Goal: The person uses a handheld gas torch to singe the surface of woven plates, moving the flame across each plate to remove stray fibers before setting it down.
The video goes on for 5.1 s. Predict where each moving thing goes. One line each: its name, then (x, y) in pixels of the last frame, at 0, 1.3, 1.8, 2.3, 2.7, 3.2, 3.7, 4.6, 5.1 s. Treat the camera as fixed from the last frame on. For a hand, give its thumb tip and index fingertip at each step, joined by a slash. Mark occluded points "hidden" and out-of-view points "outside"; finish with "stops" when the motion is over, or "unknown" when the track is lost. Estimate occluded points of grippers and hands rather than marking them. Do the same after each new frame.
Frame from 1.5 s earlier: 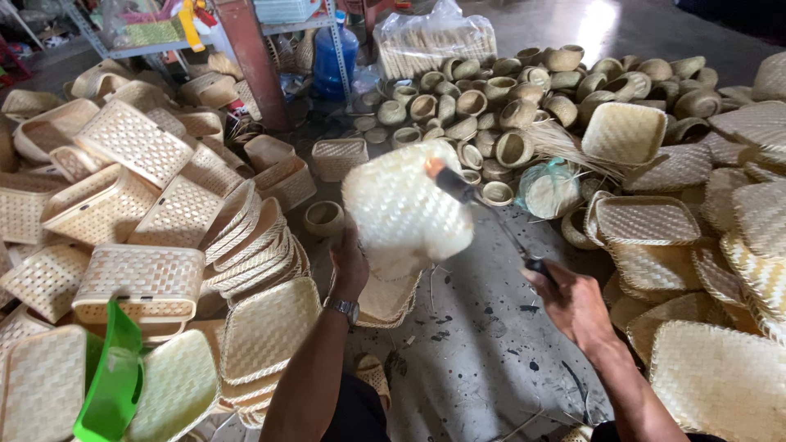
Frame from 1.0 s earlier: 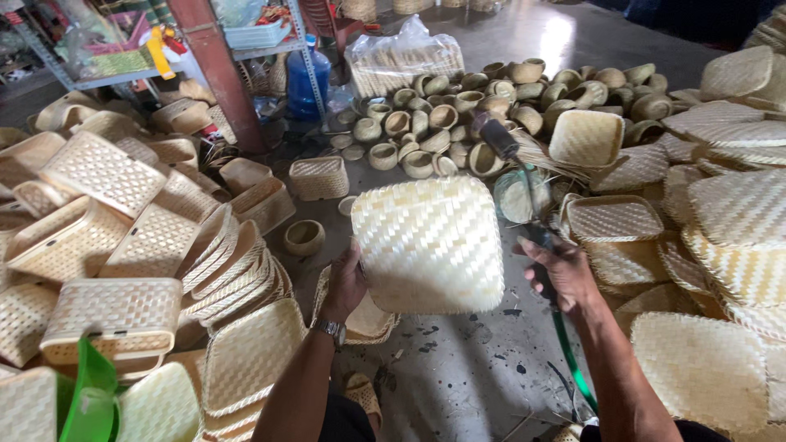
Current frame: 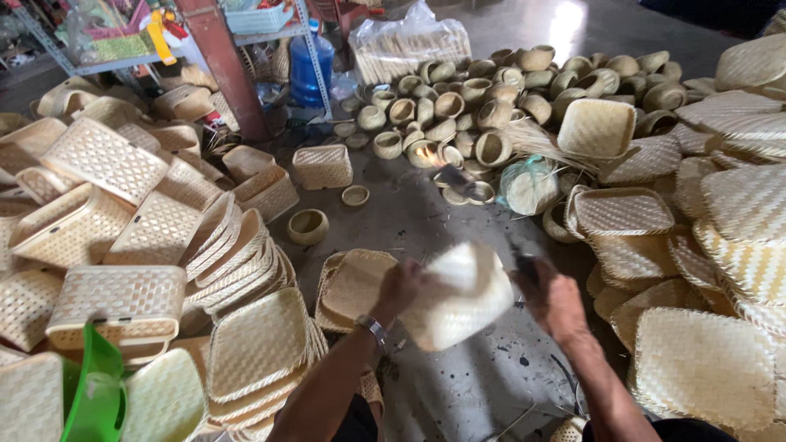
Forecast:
handheld gas torch: (501, 223) (472, 239) (517, 222) (524, 219) (518, 240) (512, 256) (491, 238) (648, 232) (674, 234)
square woven bamboo plate: (457, 295) (398, 222) (398, 232) (391, 224) (380, 215) (370, 210) (383, 213) (597, 294) (709, 375)
left hand: (434, 274)/(422, 274) (349, 242)/(351, 250) (337, 237)/(343, 244) (328, 239)/(330, 245) (321, 238)/(324, 234) (312, 236)/(324, 230) (327, 237)/(336, 232) (512, 237)/(518, 236) (516, 318)/(519, 315)
right hand: (517, 275)/(519, 267) (501, 281)/(501, 266) (545, 262)/(546, 243) (558, 265)/(564, 252) (571, 274)/(564, 258) (572, 294)/(565, 281) (543, 284)/(531, 273) (662, 286)/(668, 278) (685, 298)/(688, 305)

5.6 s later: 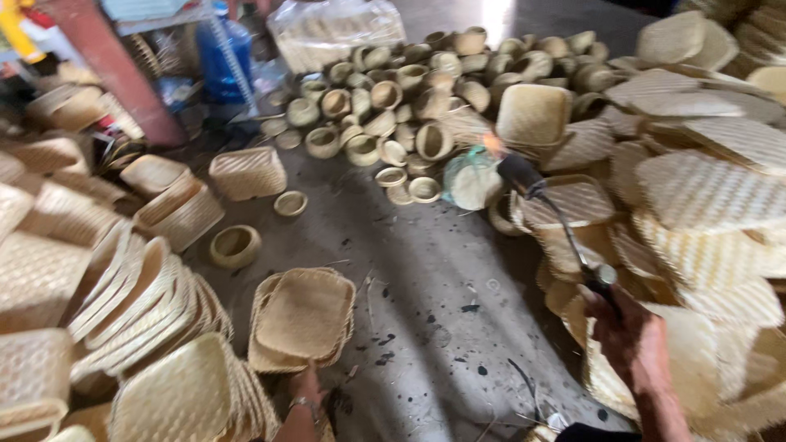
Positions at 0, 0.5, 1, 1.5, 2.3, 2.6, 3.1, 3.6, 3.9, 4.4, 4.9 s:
handheld gas torch: (565, 228) (545, 234) (543, 236) (535, 245) (471, 310) (482, 299) (486, 286) (478, 235) (452, 232) (439, 238) (451, 277)
square woven bamboo plate: (303, 314) (305, 309) (304, 309) (312, 303) (332, 219) (329, 226) (331, 235) (347, 245) (351, 254) (355, 256) (341, 241)
left hand: (319, 348)/(322, 368) (313, 346)/(296, 361) (308, 344)/(290, 354) (318, 324)/(319, 326) (325, 275)/(325, 284) (303, 282)/(305, 285) (298, 289)/(296, 298) (305, 293)/(306, 293) (309, 296)/(310, 292) (310, 297)/(310, 294) (304, 291)/(304, 292)
right hand: (587, 296)/(587, 301) (574, 294)/(573, 286) (573, 293)/(574, 286) (570, 296)/(570, 286) (506, 363)/(513, 349) (515, 362)/(521, 340) (518, 346)/(524, 321) (518, 299)/(526, 282) (484, 289)/(484, 272) (478, 295)/(477, 277) (492, 334)/(489, 315)

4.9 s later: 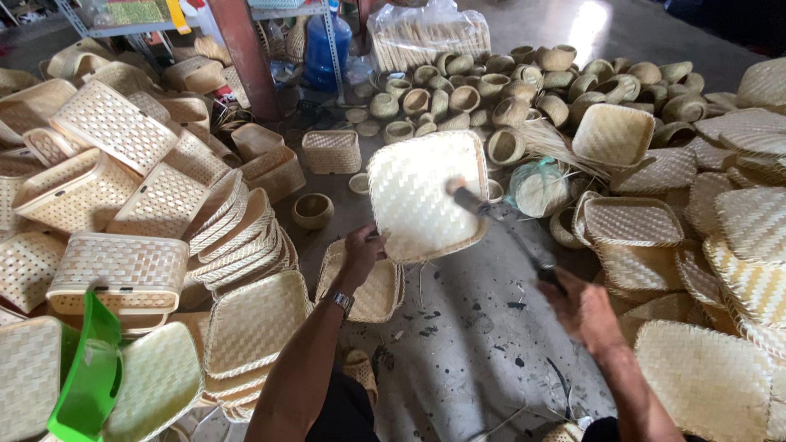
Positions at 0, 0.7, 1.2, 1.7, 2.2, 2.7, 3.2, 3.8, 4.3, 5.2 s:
handheld gas torch: (513, 238) (538, 234) (581, 212) (595, 206) (507, 245) (529, 236) (455, 295) (496, 271) (500, 260) (500, 273)
square woven bamboo plate: (427, 196) (414, 187) (451, 206) (488, 261) (483, 348) (463, 271) (389, 196) (388, 204) (393, 210) (396, 208)
left hand: (388, 233)/(386, 235) (375, 229)/(373, 234) (397, 247)/(402, 242) (440, 289)/(425, 291) (467, 301)/(469, 291) (407, 243)/(413, 252) (339, 220)/(337, 207) (333, 219)/(336, 214) (339, 215)/(346, 218) (340, 211)/(348, 211)
right hand: (541, 287)/(541, 275) (561, 289)/(562, 277) (548, 268)/(550, 275) (554, 274)/(559, 274) (524, 309)/(528, 296) (543, 291)/(548, 290) (492, 334)/(498, 326) (520, 312)/(527, 304) (525, 304)/(530, 301) (531, 319)/(530, 309)

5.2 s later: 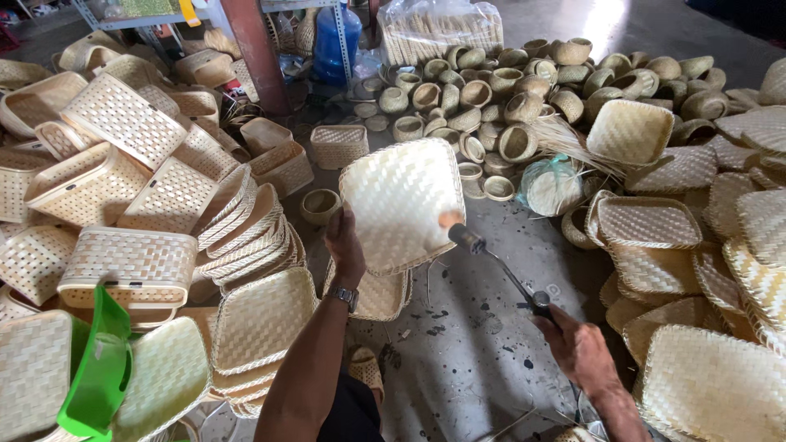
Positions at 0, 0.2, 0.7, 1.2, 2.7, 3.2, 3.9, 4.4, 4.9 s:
handheld gas torch: (508, 273) (518, 251) (521, 231) (512, 241) (513, 267) (523, 258) (540, 238) (559, 230) (553, 233)
square woven bamboo plate: (403, 206) (405, 211) (420, 225) (429, 244) (422, 255) (414, 237) (417, 234) (409, 221) (401, 212)
left hand: (346, 209)/(354, 209) (350, 211)/(357, 214) (366, 217)/(371, 216) (380, 220)/(380, 213) (398, 241)/(403, 242) (376, 229)/(383, 234) (362, 227)/(367, 225) (339, 224)/(342, 217) (330, 217)/(341, 208)
right hand: (541, 319)/(539, 309) (555, 306)/(549, 291) (548, 284)/(547, 275) (544, 291)/(536, 284) (567, 320)/(547, 313) (574, 308)/(553, 304) (600, 277)/(569, 268) (654, 271)/(609, 260) (667, 268)/(615, 266)

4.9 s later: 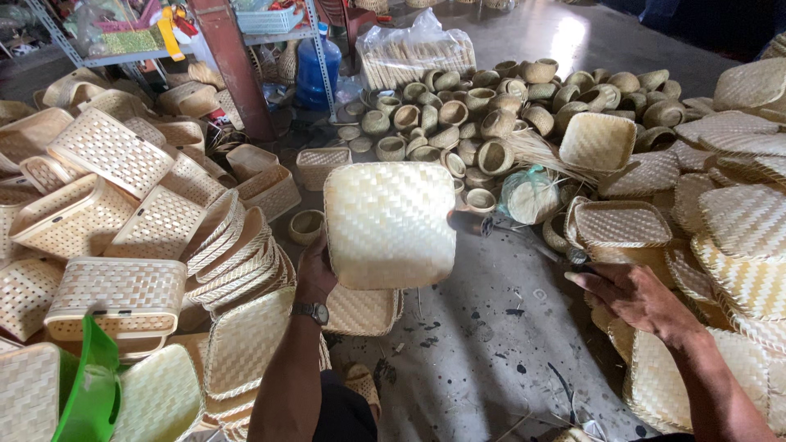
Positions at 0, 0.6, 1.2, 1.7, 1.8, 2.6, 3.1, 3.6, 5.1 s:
handheld gas torch: (533, 239) (513, 261) (462, 246) (454, 267) (455, 279) (494, 278) (536, 211) (476, 267) (691, 243)
square woven bamboo plate: (389, 226) (393, 226) (412, 233) (378, 216) (372, 214) (370, 210) (403, 234) (403, 235) (700, 376)
left hand: (321, 233)/(331, 224) (328, 235)/(332, 226) (356, 235)/(362, 227) (340, 231)/(343, 222) (332, 229)/(338, 218) (318, 230)/(324, 218) (337, 236)/(340, 227) (360, 234)/(364, 228) (439, 314)/(435, 314)
right hand: (638, 266)/(592, 267) (572, 299)/(559, 286) (513, 286)/(503, 273) (500, 305)/(492, 296) (507, 310)/(496, 301) (542, 316)/(530, 305) (599, 252)/(581, 250) (530, 302)/(518, 289) (710, 311)/(697, 325)

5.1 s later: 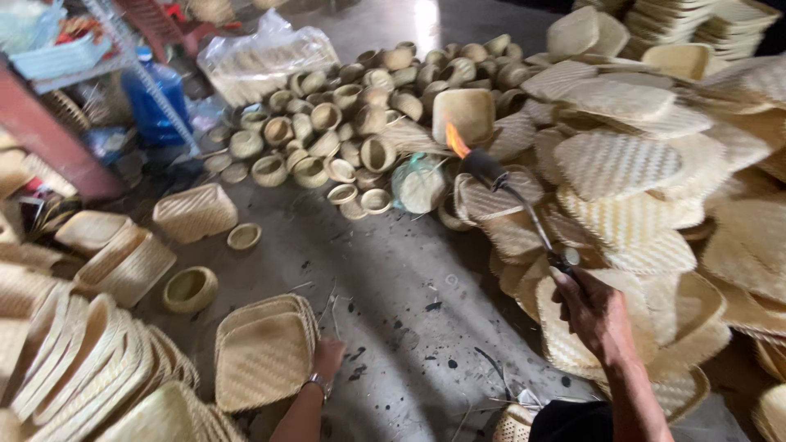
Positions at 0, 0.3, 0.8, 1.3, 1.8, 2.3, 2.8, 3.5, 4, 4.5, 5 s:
handheld gas torch: (531, 214) (487, 200) (458, 214) (435, 225) (378, 294) (376, 286) (376, 280) (383, 274) (382, 266) (385, 250) (322, 265)
square woven bamboo plate: (262, 359) (262, 359) (259, 356) (267, 335) (260, 237) (245, 220) (234, 241) (242, 260) (269, 275) (280, 286) (298, 290)
left hand: (350, 338)/(347, 339) (287, 368)/(287, 379) (274, 383)/(270, 400) (281, 362)/(286, 364) (276, 291)/(278, 294) (244, 285)/(248, 289) (216, 303)/(222, 311) (217, 315)/(218, 330) (229, 320)/(228, 333) (237, 323)/(231, 344) (250, 323)/(240, 342)
right hand: (560, 277)/(555, 290) (513, 261)/(515, 278) unknown

